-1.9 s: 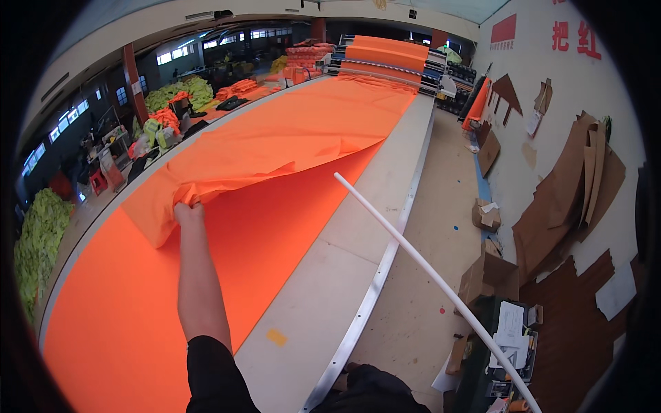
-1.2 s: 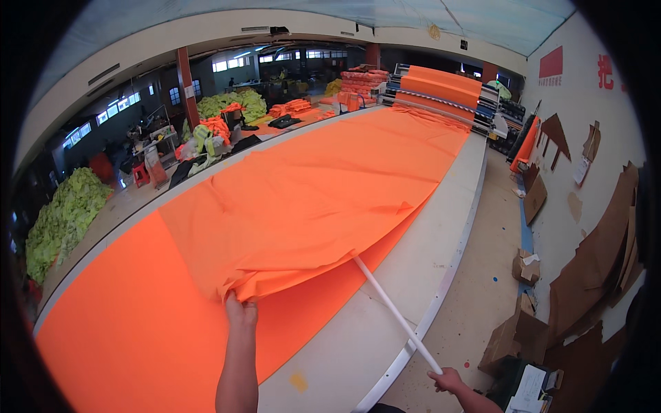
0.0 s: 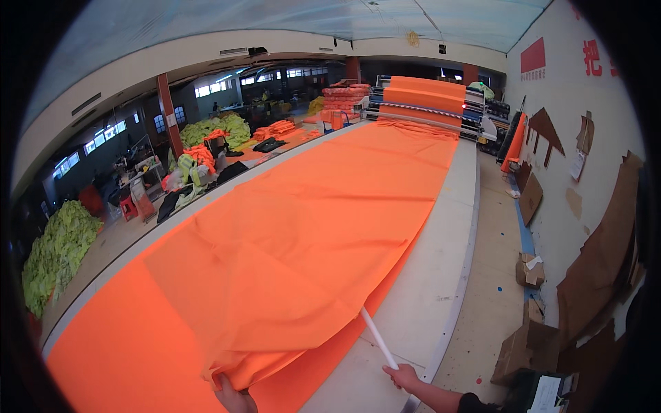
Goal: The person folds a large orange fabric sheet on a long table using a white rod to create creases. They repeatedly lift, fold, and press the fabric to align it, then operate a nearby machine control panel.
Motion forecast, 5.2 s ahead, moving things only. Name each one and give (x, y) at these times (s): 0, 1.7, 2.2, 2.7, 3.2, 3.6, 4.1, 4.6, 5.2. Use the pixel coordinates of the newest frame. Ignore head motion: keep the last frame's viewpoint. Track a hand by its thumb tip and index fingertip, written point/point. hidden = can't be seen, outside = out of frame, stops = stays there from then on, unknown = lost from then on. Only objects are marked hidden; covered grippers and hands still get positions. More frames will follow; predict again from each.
large orange fabric sheet: (315, 222) hidden hidden hidden (349, 204) (335, 228) (301, 258) (251, 314) (242, 366)
long white rod: (370, 322) hidden (399, 259) (424, 233) (429, 252) (419, 304) (446, 324) (439, 377) outside
right hand: (383, 368)/(392, 377) (366, 212)/(366, 216) (396, 240)/(393, 245) (425, 273)/(422, 283) (414, 307)/(414, 317) (435, 375)/(442, 376) (477, 407)/(486, 404) outside unknown

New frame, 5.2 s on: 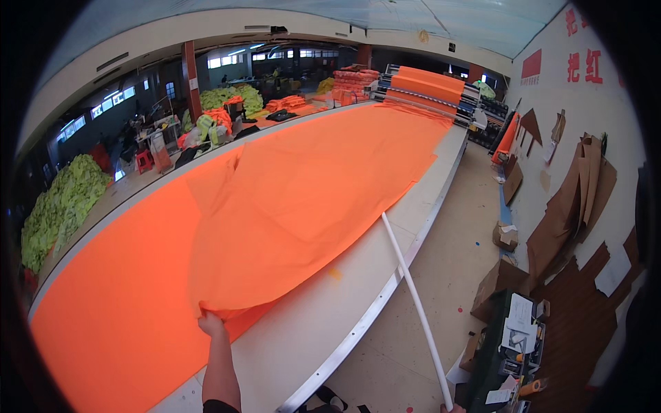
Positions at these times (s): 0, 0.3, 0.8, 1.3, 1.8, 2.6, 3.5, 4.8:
large orange fabric sheet: (315, 186) (296, 205) (281, 219) (242, 207) (216, 204) (268, 191) (303, 177) (193, 239)
long white rod: (417, 299) (379, 341) (353, 371) (366, 362) (342, 330) (290, 320) (278, 278) (182, 357)
left hand: (206, 308)/(204, 306) (210, 333)/(201, 329) (236, 327)/(233, 325) (194, 244)/(196, 247) (196, 244)/(198, 244) (253, 322)/(230, 308) (210, 290)/(218, 282) (98, 349)/(103, 341)
right hand: (441, 409)/(449, 412) outside outside unknown

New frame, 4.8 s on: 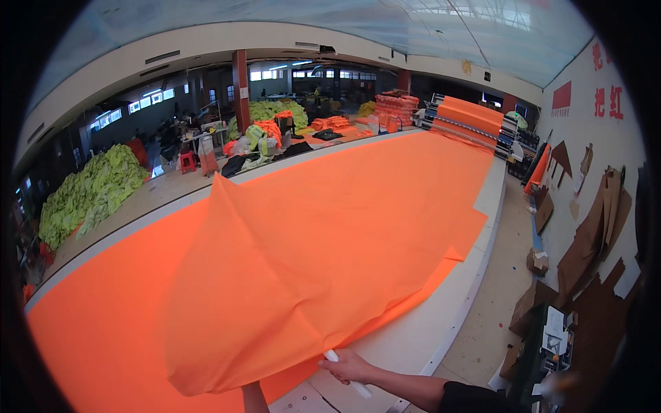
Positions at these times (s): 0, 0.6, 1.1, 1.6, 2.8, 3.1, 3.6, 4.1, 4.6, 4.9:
large orange fabric sheet: (336, 237) (289, 250) (315, 258) (293, 316) hidden (76, 376) (93, 373) hidden hidden hidden
long white rod: (333, 357) (367, 374) (389, 376) (344, 396) hidden hidden hidden hidden hidden hidden
left hand: (181, 359)/(186, 348) (167, 386)/(154, 371) (74, 374)/(79, 366) (89, 407)/(96, 411) unknown
right hand: (320, 363)/(331, 369) (335, 348)/(348, 356) (361, 349)/(369, 354) outside unknown

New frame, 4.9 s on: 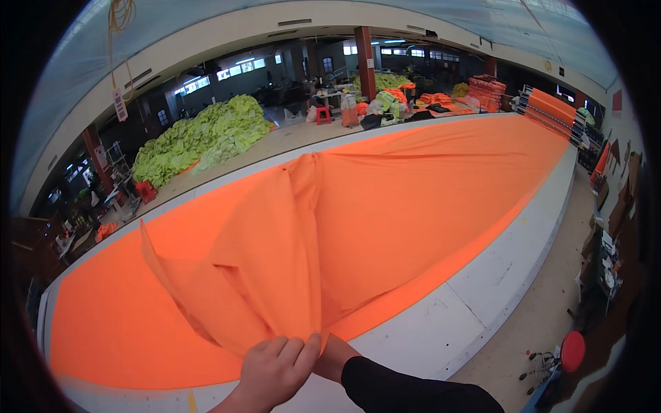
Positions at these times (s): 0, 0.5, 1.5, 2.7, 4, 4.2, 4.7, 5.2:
large orange fabric sheet: (362, 222) (345, 234) (281, 253) (165, 320) (109, 315) (92, 321) (110, 325) (109, 322)
long white rod: (409, 336) (388, 366) outside (109, 392) (82, 372) (73, 360) (145, 398) (163, 403)
left hand: (299, 353)/(311, 337) (263, 353)/(264, 359) (94, 274)/(109, 285) (73, 353)/(67, 332) unknown
right hand: (282, 327)/(286, 335) (381, 380)/(389, 384) outside (108, 402)/(113, 410) unknown

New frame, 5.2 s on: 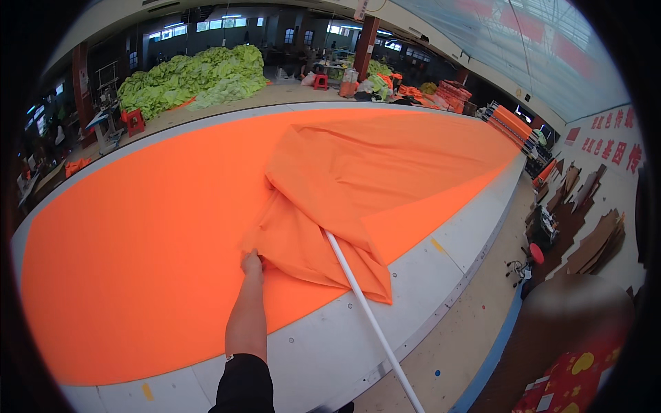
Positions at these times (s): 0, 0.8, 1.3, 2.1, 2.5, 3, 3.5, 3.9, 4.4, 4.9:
large orange fabric sheet: (356, 181) (279, 287) (224, 296) (88, 267) (63, 291) (42, 320) (103, 285) (82, 298) (35, 308) hidden
long white rod: (362, 299) (266, 314) (357, 380) (254, 394) (184, 379) (172, 409) outside outside (104, 398) (72, 379)
right hand: outside outside outside outside outside (117, 337)/(118, 340) (159, 412)/outside outside outside unknown

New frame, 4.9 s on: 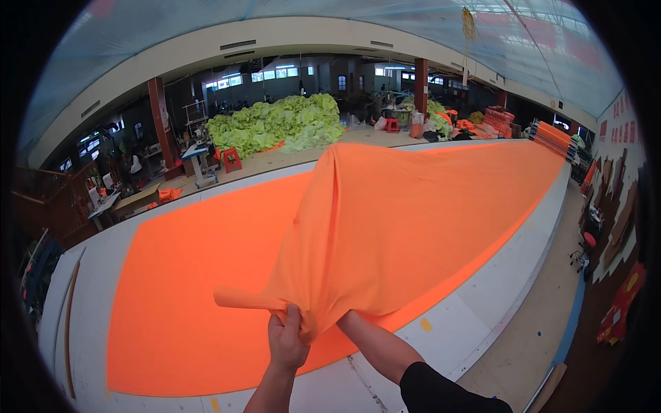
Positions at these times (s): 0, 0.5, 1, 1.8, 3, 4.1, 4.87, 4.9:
large orange fabric sheet: (393, 222) (354, 230) (333, 257) (289, 298) (286, 280) (261, 280) (210, 292) (209, 292)
long white rod: (333, 354) (263, 358) (202, 352) (151, 387) (230, 298) (232, 306) (180, 310) (179, 310)
left hand: (288, 303)/(298, 293) (262, 318)/(267, 316) (209, 373)/(211, 374) outside outside/(230, 408) (245, 398)/(230, 380) (194, 388)/(187, 375) (191, 388)/(184, 376)
right hand: (293, 304)/(294, 304) (277, 326)/(273, 327) outside outside (287, 365)/(305, 380) (277, 369)/(291, 385) (200, 359)/(211, 376) (198, 359)/(209, 377)

